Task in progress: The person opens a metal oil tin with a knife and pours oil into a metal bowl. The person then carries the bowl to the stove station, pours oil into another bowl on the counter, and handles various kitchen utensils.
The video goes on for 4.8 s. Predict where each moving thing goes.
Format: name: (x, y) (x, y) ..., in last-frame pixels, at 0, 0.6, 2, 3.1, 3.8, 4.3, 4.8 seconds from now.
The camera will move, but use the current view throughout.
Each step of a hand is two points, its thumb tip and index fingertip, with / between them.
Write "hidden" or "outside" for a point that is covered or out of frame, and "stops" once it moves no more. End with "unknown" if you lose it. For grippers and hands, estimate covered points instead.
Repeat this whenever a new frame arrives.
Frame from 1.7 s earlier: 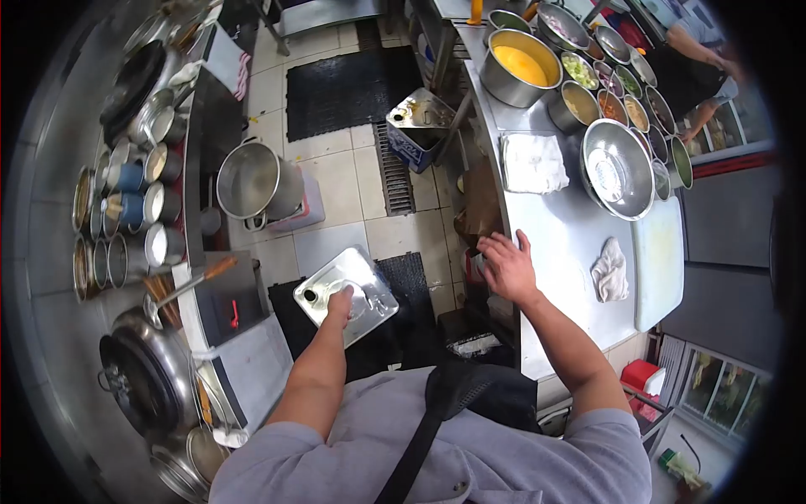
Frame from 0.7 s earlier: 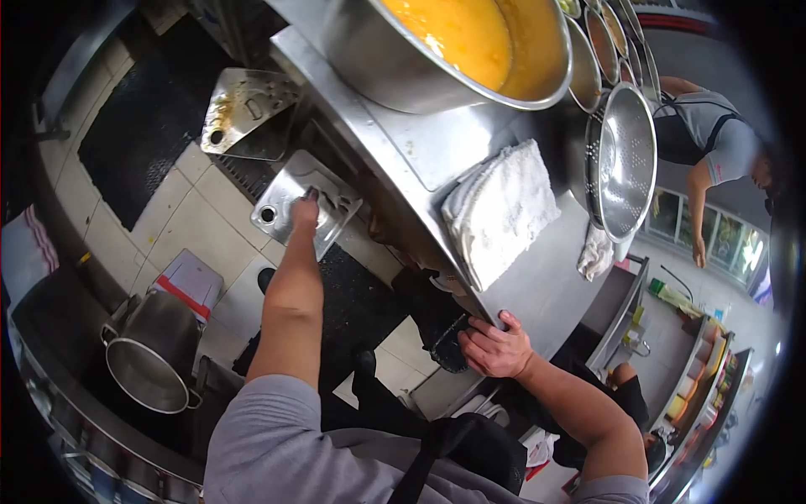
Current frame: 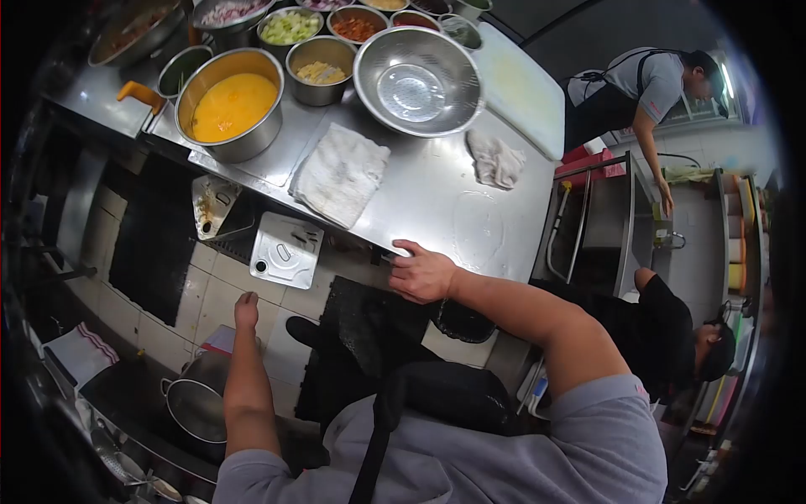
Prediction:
long steel ladle: hidden hidden outside (265, 494) outside outside outside
left hand: (255, 291)/(254, 292) (319, 434)/(324, 412) outside outside outside outside outside
right hand: (403, 288)/(404, 281) (406, 327)/(396, 317) outside (259, 478)/(258, 474) (289, 499)/(279, 499) outside outside

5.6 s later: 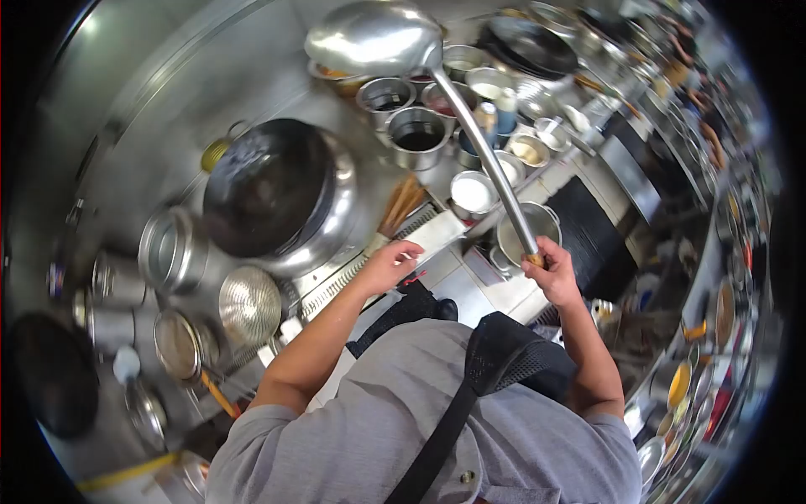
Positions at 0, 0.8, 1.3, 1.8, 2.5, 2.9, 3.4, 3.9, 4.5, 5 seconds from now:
long steel ladle: (470, 129) (157, 272) (161, 408) (187, 446) (141, 380) (147, 356) (152, 363) stops
bamboo wok brush: (399, 210) (399, 210) (395, 212) (401, 207) (389, 226) (291, 259) (136, 331) (172, 398) (138, 356) (144, 370)
left hand: (413, 262)/(420, 250) (224, 361)/(210, 349) (202, 447)/(198, 443) (218, 466)/(217, 466) (167, 406)/(157, 401) (165, 383)/(153, 376) (144, 371)/(145, 360) (175, 406)/(169, 404) (133, 359)/(127, 361) (121, 349)/(115, 356)
right hand: (521, 263)/(524, 249) (289, 344)/(272, 337) (364, 242)/(364, 234) (354, 245)/(367, 236) (359, 237)/(364, 222) (243, 297)/(273, 272) (146, 367)/(143, 357) (200, 442)/(199, 439) (172, 407)/(172, 403) (178, 384)/(179, 380)

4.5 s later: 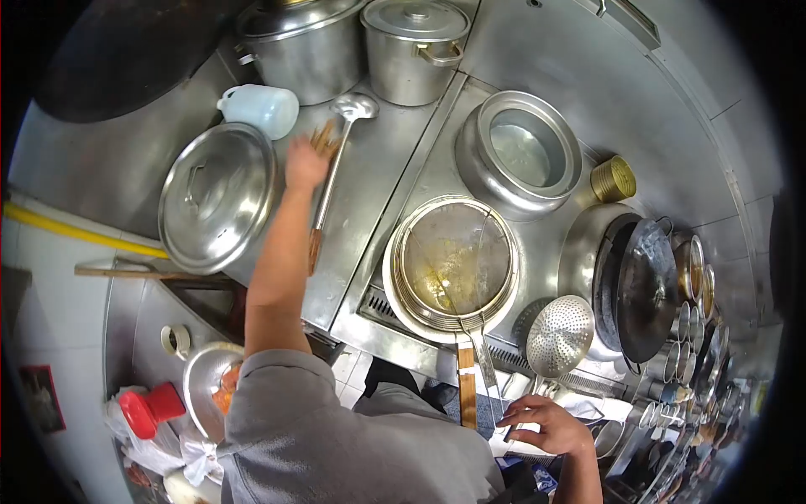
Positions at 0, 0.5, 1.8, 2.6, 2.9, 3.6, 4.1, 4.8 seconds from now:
bamboo wok brush: (320, 144) (300, 165) hidden hidden hidden hidden hidden hidden
white plastic jug: (259, 110) (266, 106) (396, 67) outside outside hidden hidden hidden
left hand: (321, 144)/(300, 128) (307, 102)/(277, 90) (403, 68)/(387, 47) outside outside (613, 461)/(614, 461) (653, 436)/(655, 435) (662, 399)/(663, 399)
right hand: (510, 435)/(502, 423) (535, 408)/(530, 396) (562, 444)/(565, 432) outside outside outside outside (676, 490)/(679, 482)

